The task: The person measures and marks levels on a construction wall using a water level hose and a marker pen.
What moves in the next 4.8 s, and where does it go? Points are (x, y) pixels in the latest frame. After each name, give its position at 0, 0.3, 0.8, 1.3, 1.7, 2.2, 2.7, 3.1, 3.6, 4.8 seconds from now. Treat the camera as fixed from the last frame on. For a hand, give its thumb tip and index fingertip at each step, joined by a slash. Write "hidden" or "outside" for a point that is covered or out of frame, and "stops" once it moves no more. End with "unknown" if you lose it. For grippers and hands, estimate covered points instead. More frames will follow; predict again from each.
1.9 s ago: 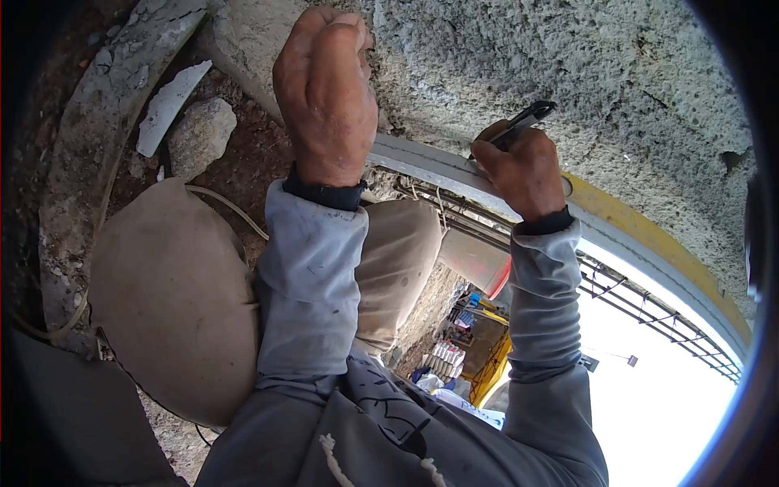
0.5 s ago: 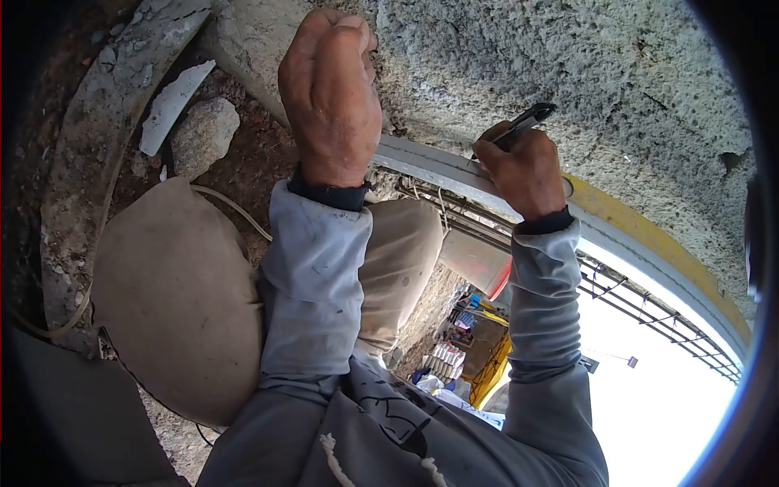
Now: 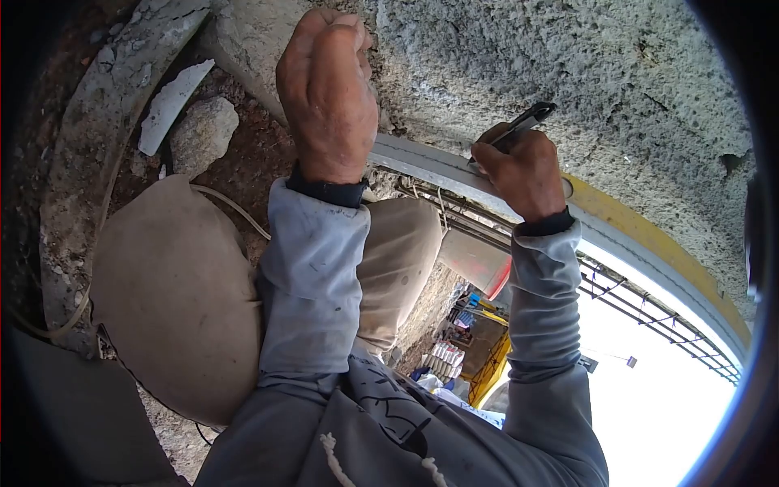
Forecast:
translucent yellowish water level hose: (231, 203) (233, 201) (233, 202) (233, 206) (245, 214) hidden hidden hidden hidden outside
black marker pen: (516, 128) (517, 128) (514, 128) (513, 130) (550, 191) (399, 252) (390, 238) (358, 235) hidden hidden
left hand: (340, 23)/(357, 34) (340, 23)/(355, 35) (339, 22)/(355, 36) (341, 27)/(356, 35) (356, 34)/(369, 39) (397, 105)/(396, 121) (443, 167)/(438, 174) (565, 265)/(541, 262) unknown
right hand: (484, 147)/(487, 150) (483, 147)/(487, 151) (481, 149)/(485, 155) (480, 150)/(484, 155) (490, 195)/(487, 187) (383, 260)/(372, 252) (381, 250)/(374, 238) (354, 251)/(347, 238) (403, 334)/(399, 330) (432, 413)/(415, 405)

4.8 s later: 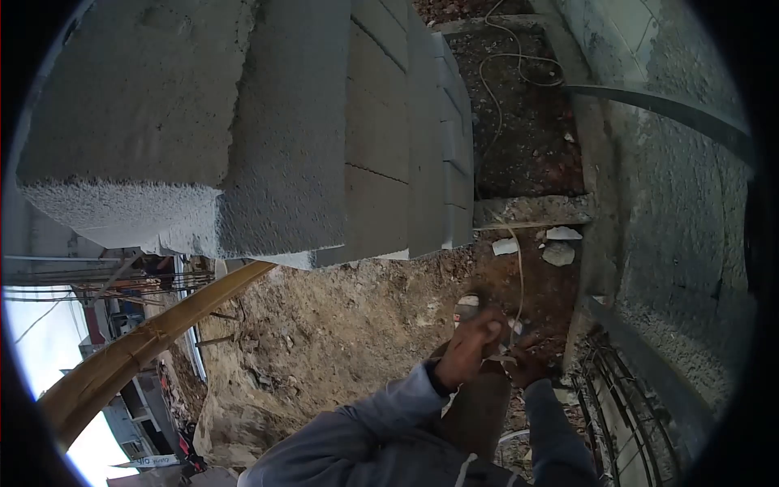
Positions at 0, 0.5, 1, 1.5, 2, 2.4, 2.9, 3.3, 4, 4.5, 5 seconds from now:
translucent yellowish water level hose: (520, 268) (545, 264) hidden outside hidden hidden hidden hidden hidden outside outside
black marker pen: hidden hidden hidden (534, 94) outside hidden hidden hidden outside hidden outside
left hand: (495, 322)/(501, 332) (545, 316)/(545, 330) (537, 50)/(567, 99) outside unknown
right hand: (504, 365)/(508, 354) (530, 330)/(533, 327) unknown

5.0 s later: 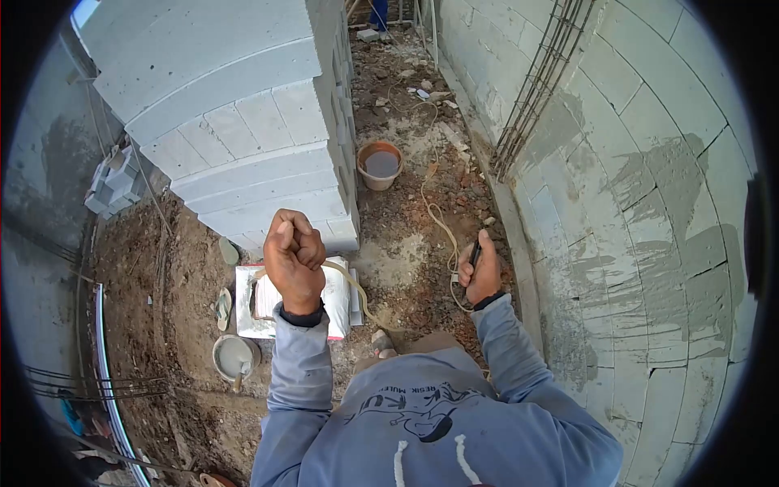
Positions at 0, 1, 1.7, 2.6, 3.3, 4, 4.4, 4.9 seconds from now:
translucent yellowish water level hose: (359, 292) (437, 195) (454, 265) (435, 158) (440, 153) (451, 170) (450, 165) (457, 148)
black marker pen: (475, 253) (385, 175) (406, 154) (510, 175) (510, 186) (505, 202) stops
left hand: (280, 222)/(304, 233) (347, 163)/(360, 151) (374, 140)/(367, 117) outside outside outside outside outside
right hand: (487, 231)/(465, 259) (374, 174)/(369, 155) (384, 159)/(378, 141) (499, 171)/(493, 170) (501, 185)/(497, 187) (496, 201)/(493, 205) stops

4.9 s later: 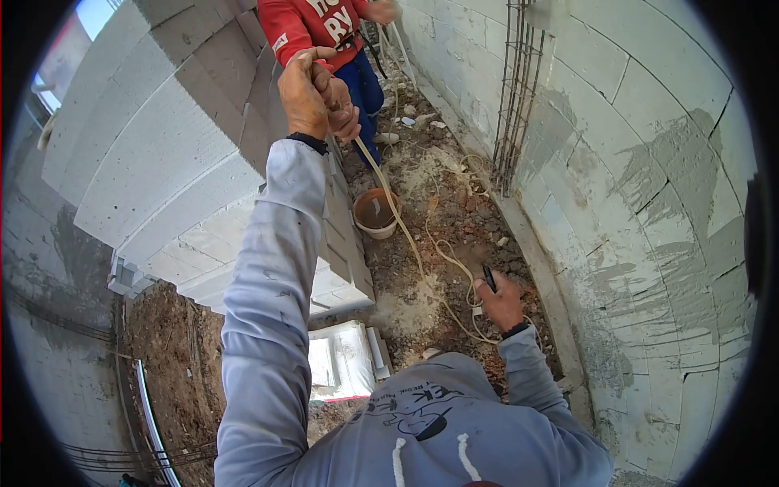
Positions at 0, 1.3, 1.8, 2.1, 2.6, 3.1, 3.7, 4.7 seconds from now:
translucent yellowish water level hose: (414, 250) outside outside outside outside outside outside hidden
black marker pen: (489, 279) (402, 115) hidden hidden hidden hidden hidden hidden
left hand: (300, 55)/(330, 55) (346, 418)/(350, 416) (357, 470)/(361, 468) (376, 478)/(382, 474) (401, 443)/(408, 441) (400, 455)/(411, 450) (408, 445)/(414, 442) outside
right hand: (479, 281)/(478, 282) (394, 120)/(394, 123) (324, 271)/(330, 270) (323, 290)/(328, 289) (332, 273)/(338, 273) (324, 264)/(330, 263) (353, 68)/(358, 72) outside

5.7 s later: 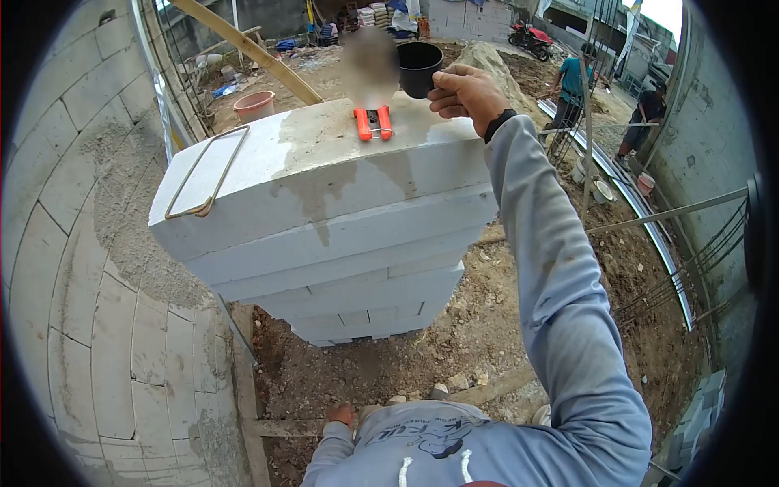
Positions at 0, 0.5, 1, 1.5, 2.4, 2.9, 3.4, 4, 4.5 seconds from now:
black cup: (417, 69) (527, 195) (457, 91) (391, 88) (341, 68) hidden hidden hidden hidden
left hand: (346, 402)/(349, 406) (364, 374)/(365, 378) (377, 377)/(377, 380) (357, 394)/(356, 396) (425, 353)/(422, 354) (535, 344)/(527, 345) (556, 292)/(550, 295) (647, 307)/(643, 308) (652, 334)/(650, 334)
right hand: (438, 75)/(437, 84) (571, 223)/(563, 225) (535, 104)/(519, 122) (443, 89)/(441, 105) (497, 454)/(491, 464) (543, 409)/(532, 412) (572, 412)/(560, 423) (606, 401)/(598, 404) (640, 417)/(634, 422)

